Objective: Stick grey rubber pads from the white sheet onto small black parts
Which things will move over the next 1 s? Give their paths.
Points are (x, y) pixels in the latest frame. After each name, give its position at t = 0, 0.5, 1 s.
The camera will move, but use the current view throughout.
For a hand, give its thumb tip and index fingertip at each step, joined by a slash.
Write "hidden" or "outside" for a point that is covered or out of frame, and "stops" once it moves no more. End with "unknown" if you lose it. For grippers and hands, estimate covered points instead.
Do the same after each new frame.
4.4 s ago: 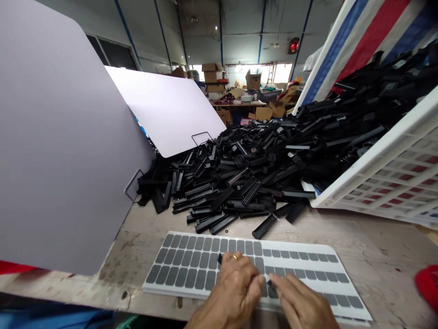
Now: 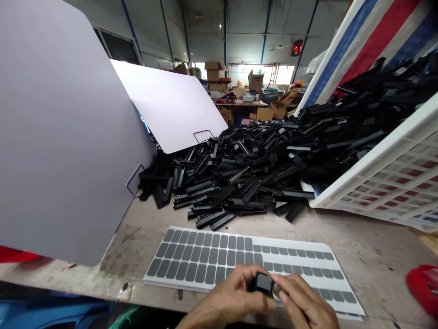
small black plastic part: (261, 284) (261, 284) (222, 256)
left hand: (273, 309)/(273, 293) (273, 307)/(275, 297) (257, 267)/(258, 283)

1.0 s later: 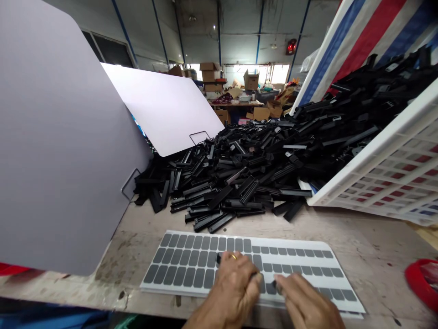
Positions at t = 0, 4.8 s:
small black plastic part: (207, 222) (258, 292)
left hand: (254, 269)/(257, 287) (273, 321)/(270, 301)

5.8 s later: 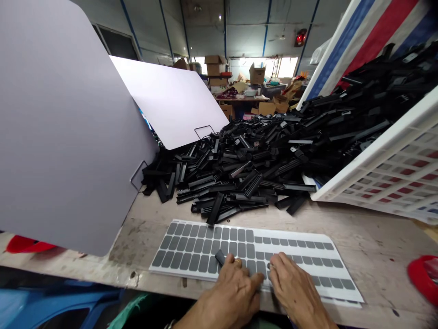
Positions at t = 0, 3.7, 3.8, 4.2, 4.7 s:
small black plastic part: (216, 209) (266, 277) (217, 245) (215, 251) (217, 251)
left hand: (254, 298)/(263, 283) (268, 274)/(271, 288) (252, 257)/(250, 275) (247, 275)/(253, 266) (249, 275)/(254, 260)

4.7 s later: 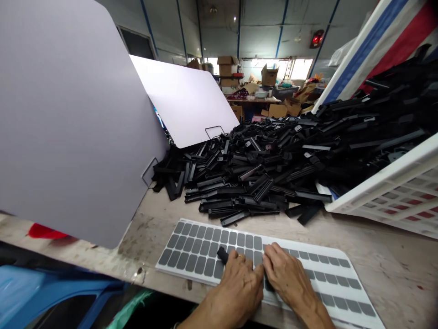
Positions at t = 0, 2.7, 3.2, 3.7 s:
small black plastic part: (234, 218) (271, 288) (270, 287) (224, 252)
left hand: (257, 284)/(262, 269) (286, 321)/(283, 306) (284, 317)/(285, 302) (256, 259)/(255, 280)

